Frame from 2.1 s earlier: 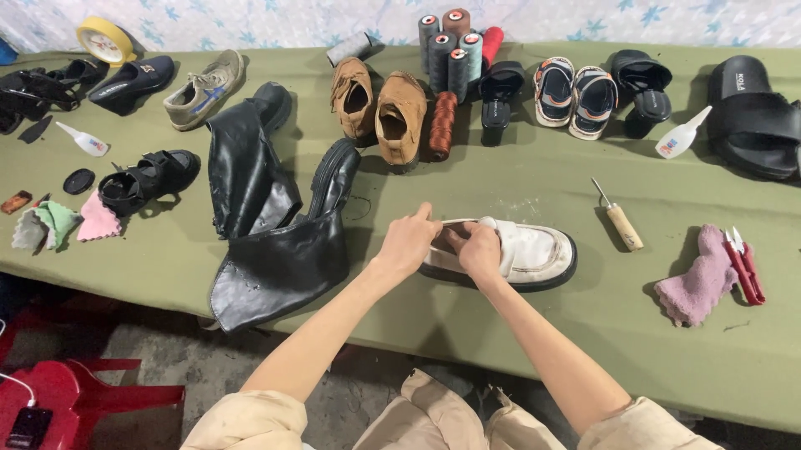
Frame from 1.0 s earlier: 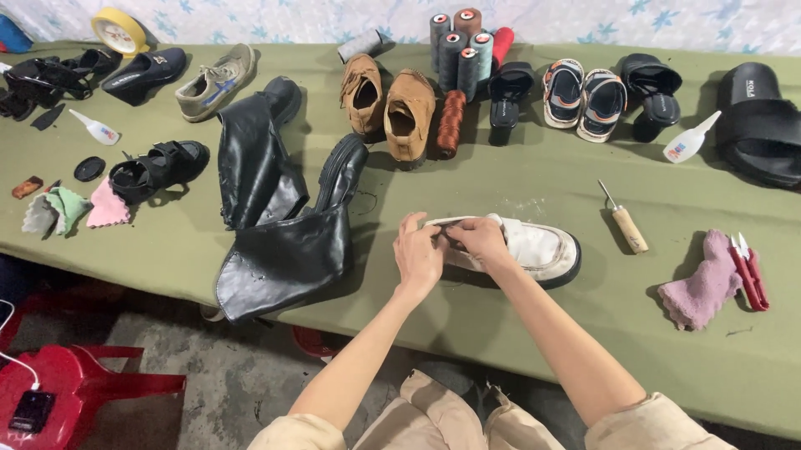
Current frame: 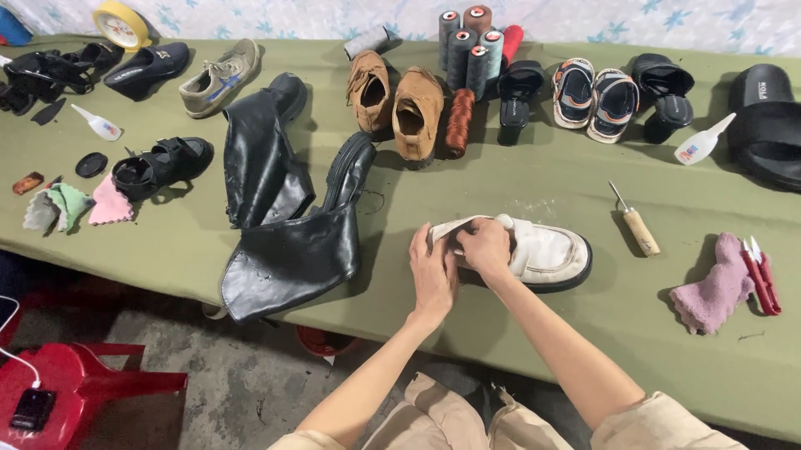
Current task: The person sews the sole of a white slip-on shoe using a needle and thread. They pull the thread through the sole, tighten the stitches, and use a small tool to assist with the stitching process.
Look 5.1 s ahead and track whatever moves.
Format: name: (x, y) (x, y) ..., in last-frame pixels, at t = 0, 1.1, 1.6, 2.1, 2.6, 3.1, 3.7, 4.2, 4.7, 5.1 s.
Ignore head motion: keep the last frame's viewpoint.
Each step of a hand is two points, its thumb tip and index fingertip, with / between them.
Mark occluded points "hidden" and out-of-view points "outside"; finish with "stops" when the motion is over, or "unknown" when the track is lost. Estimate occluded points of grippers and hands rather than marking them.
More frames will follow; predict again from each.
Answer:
left hand: (448, 254)/(447, 238) (447, 259)/(446, 241) (442, 249)/(445, 240) (444, 238)/(444, 234) (444, 239)/(443, 238) (443, 234)/(442, 237) (446, 225)/(438, 228) (443, 221)/(443, 224) (448, 228)/(454, 220) (451, 226)/(454, 220)

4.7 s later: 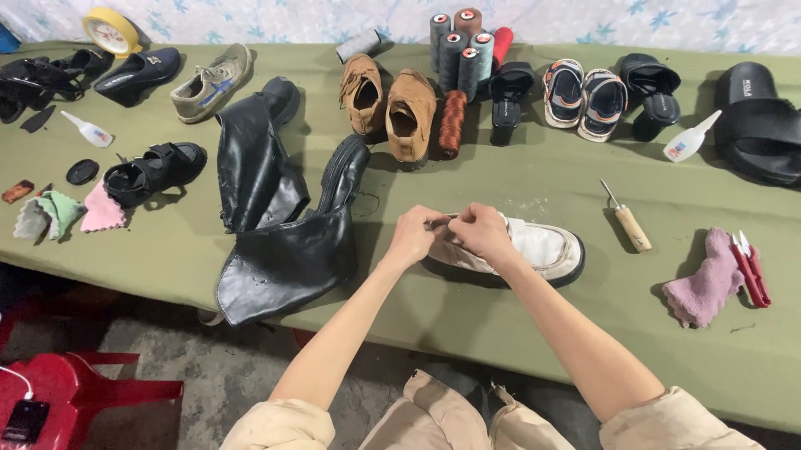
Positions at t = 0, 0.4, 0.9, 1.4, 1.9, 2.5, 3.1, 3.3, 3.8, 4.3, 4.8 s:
dark sewing thread with needle: (448, 219) (448, 216) (449, 215) (452, 217) (506, 176) (495, 194) (476, 227) (491, 221) (495, 233) (501, 227) (497, 237)
left hand: (443, 228)/(449, 219) (446, 225)/(449, 219) (446, 224)/(448, 223) (446, 228)/(443, 225) (449, 227)/(447, 226) (490, 194)/(493, 188) (413, 243)/(426, 225) (422, 236)/(428, 229) (424, 210)/(439, 209) (428, 209)/(417, 224) (403, 183)/(404, 207)
right hand: (454, 226)/(457, 227) (451, 229)/(456, 223) (460, 220)/(453, 209) (461, 213)/(463, 195) (561, 137)/(557, 124) (453, 228)/(452, 217) (470, 205)/(453, 227) (488, 197)/(466, 224) (493, 209)/(473, 235) (510, 205)/(482, 228) (515, 213)/(493, 245)

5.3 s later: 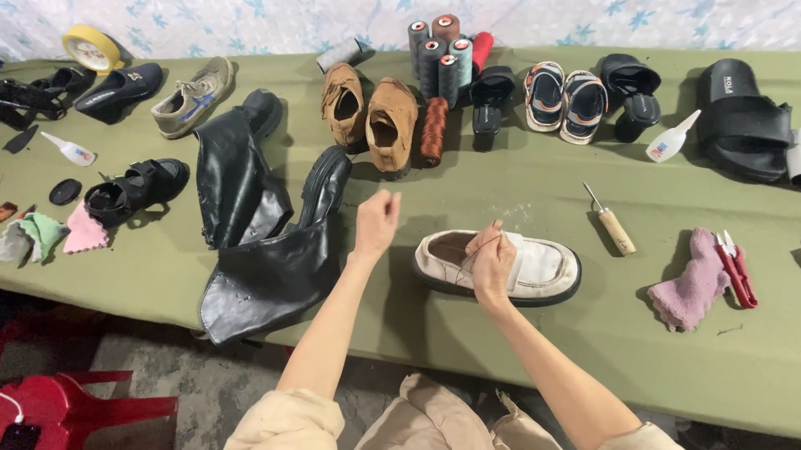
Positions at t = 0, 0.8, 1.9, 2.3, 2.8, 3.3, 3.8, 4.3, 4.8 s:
white slip-on loafer with black sole: (498, 266) (498, 266) (498, 266) (498, 266) (498, 245) (496, 248) (499, 246) (509, 246) (514, 234)
dark sewing thread with needle: (483, 244) (466, 240) (467, 238) (438, 228) (411, 219) (404, 229) (363, 225) (431, 240) (439, 230)
left hand: (395, 195)/(389, 210) (413, 224)/(394, 231) (217, 159)/(233, 168) (405, 242)/(408, 225) (409, 211)/(407, 218) (396, 225)/(397, 234) (417, 238)/(414, 238) (432, 247)/(429, 240) (446, 237)/(445, 229)
right hand: (503, 219)/(473, 251) (490, 193)/(461, 224) (550, 166)/(530, 166) (481, 242)/(486, 212) (498, 237)/(502, 227) (488, 261)/(486, 259) (525, 267)/(512, 259) (546, 263)/(539, 254) (552, 249)/(552, 240)

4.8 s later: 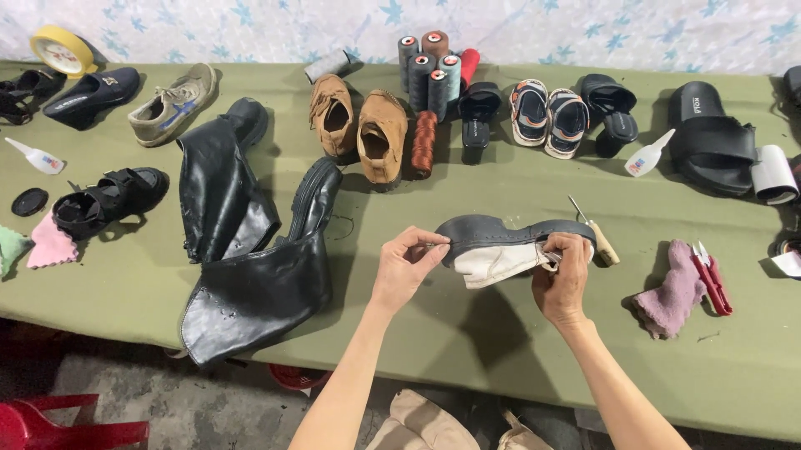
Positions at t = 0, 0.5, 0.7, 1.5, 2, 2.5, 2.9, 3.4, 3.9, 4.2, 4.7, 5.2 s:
white slip-on loafer with black sole: (513, 247) (509, 242) (505, 242) (504, 239) (500, 244) (528, 231) (533, 229) (530, 228) (524, 233) (517, 234) (520, 228) (530, 232)
dark sewing thread with needle: (441, 244) (440, 241) hidden hidden hidden hidden hidden hidden hidden hidden hidden (492, 272)
left hand: (448, 251)/(446, 243) (439, 244)/(442, 242) (429, 248)/(439, 242) (435, 259)/(424, 233) (424, 259)/(418, 236) (506, 263)/(487, 226) (506, 230)/(507, 225) (496, 205)/(500, 191) (490, 223)/(492, 219) (476, 220)/(477, 217) (469, 232)/(471, 235) (494, 239)/(490, 231)
right hand: (547, 261)/(548, 253) (534, 253)/(544, 248) (524, 252)/(538, 247) (515, 266)/(521, 253) (503, 265)/(511, 261) (567, 257)/(572, 243) (574, 248)/(577, 233) (565, 241)/(569, 228) (556, 243)/(558, 229) (553, 241)/(557, 229) (561, 240)/(565, 226) (568, 249)/(572, 232)

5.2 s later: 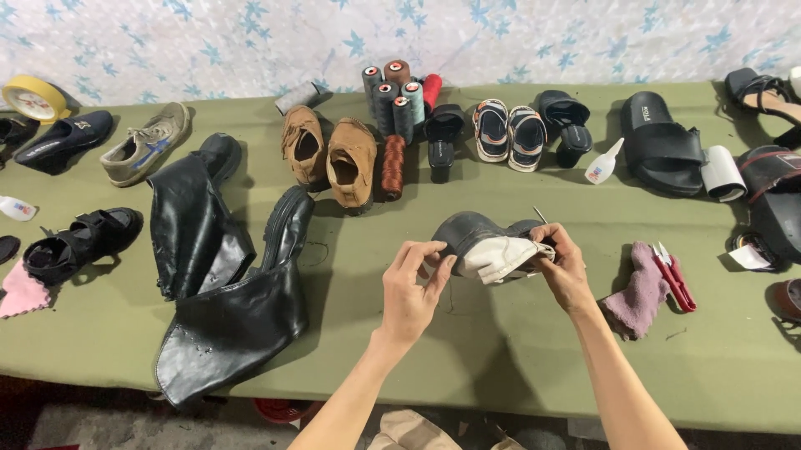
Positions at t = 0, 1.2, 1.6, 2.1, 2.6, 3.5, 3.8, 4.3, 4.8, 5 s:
white slip-on loafer with black sole: (489, 247) (478, 260) (475, 259) (473, 259) (471, 260) (469, 258) (464, 254) (450, 250) (458, 260) (453, 255)
dark sewing thread with needle: (449, 290) (429, 311) (428, 311) (427, 310) (427, 307) (428, 301) hidden hidden hidden hidden
left hand: (449, 258)/(444, 250) (416, 268)/(416, 271) (414, 270)/(413, 272) (410, 267)/(407, 270) (409, 259)/(411, 263) (413, 268)/(422, 265) (408, 289)/(417, 257) (414, 286)/(379, 259) (412, 259)/(387, 248) (405, 256)/(387, 249)
right hand: (529, 261)/(530, 244) (513, 263)/(517, 250) (513, 265)/(515, 250) (514, 266)/(513, 251) (512, 265)/(513, 251) (511, 262)/(515, 249) (511, 258)/(508, 243) (462, 243)/(464, 232) (462, 242)/(470, 224) (477, 240)/(480, 218)

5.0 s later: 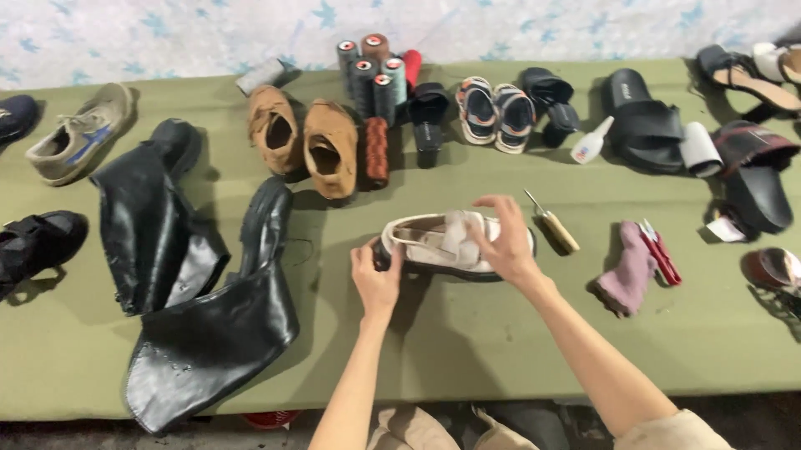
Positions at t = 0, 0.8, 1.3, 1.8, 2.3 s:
wooden-handled stitching awl: (554, 226) (556, 230) (562, 231) (536, 242) (556, 237)
left hand: (400, 249)/(380, 242) (389, 251)/(377, 244) (389, 252)/(376, 244) (389, 252)/(376, 244) (378, 250)/(379, 243)
right hand: (476, 228)/(478, 205) (559, 257)/(569, 248) (562, 254)/(578, 245) (545, 256)/(560, 247) (561, 255)/(567, 246)

